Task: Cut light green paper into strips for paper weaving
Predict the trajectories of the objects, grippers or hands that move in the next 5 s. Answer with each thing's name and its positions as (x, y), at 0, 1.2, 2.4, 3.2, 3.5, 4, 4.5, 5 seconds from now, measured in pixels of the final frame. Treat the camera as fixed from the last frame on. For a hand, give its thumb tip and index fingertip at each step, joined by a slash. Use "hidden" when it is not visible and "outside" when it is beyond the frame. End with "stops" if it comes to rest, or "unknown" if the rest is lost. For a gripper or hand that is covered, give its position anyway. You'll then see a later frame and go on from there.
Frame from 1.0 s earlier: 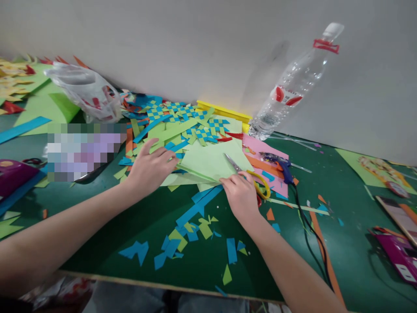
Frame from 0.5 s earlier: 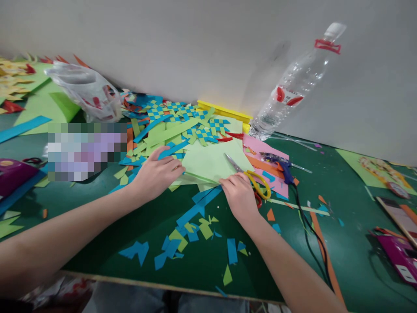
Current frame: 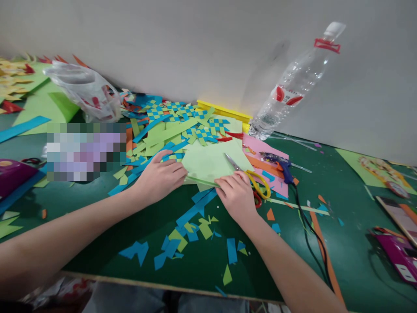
folded light green paper strip: (201, 181) (202, 190) (201, 196) (200, 193) (201, 189) (201, 183) (200, 176) (204, 185)
left hand: (184, 172)/(182, 177) (193, 187)/(195, 192) (197, 193)/(194, 198) (191, 187)/(193, 193) (188, 181)/(190, 186) (187, 176)/(185, 180) (184, 169)/(182, 172) (195, 186)/(199, 181)
right hand: (218, 183)/(216, 183) (213, 192)/(207, 191) (209, 195)/(207, 200) (209, 194)/(205, 197) (212, 189)/(211, 194) (216, 185)/(214, 189) (218, 180)/(216, 180) (214, 183)/(212, 184)

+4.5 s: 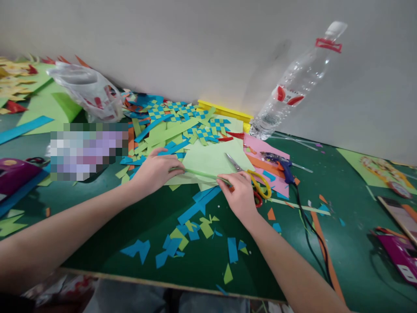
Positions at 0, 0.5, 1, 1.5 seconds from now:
folded light green paper strip: (201, 176) (205, 184) (203, 196) (202, 197)
left hand: (185, 169)/(183, 171) (196, 185)/(200, 180) (199, 195)/(199, 193) (198, 194)/(196, 192)
right hand: (218, 179)/(217, 179) (215, 182)/(213, 183) (207, 192)/(209, 194) (208, 193)/(209, 194)

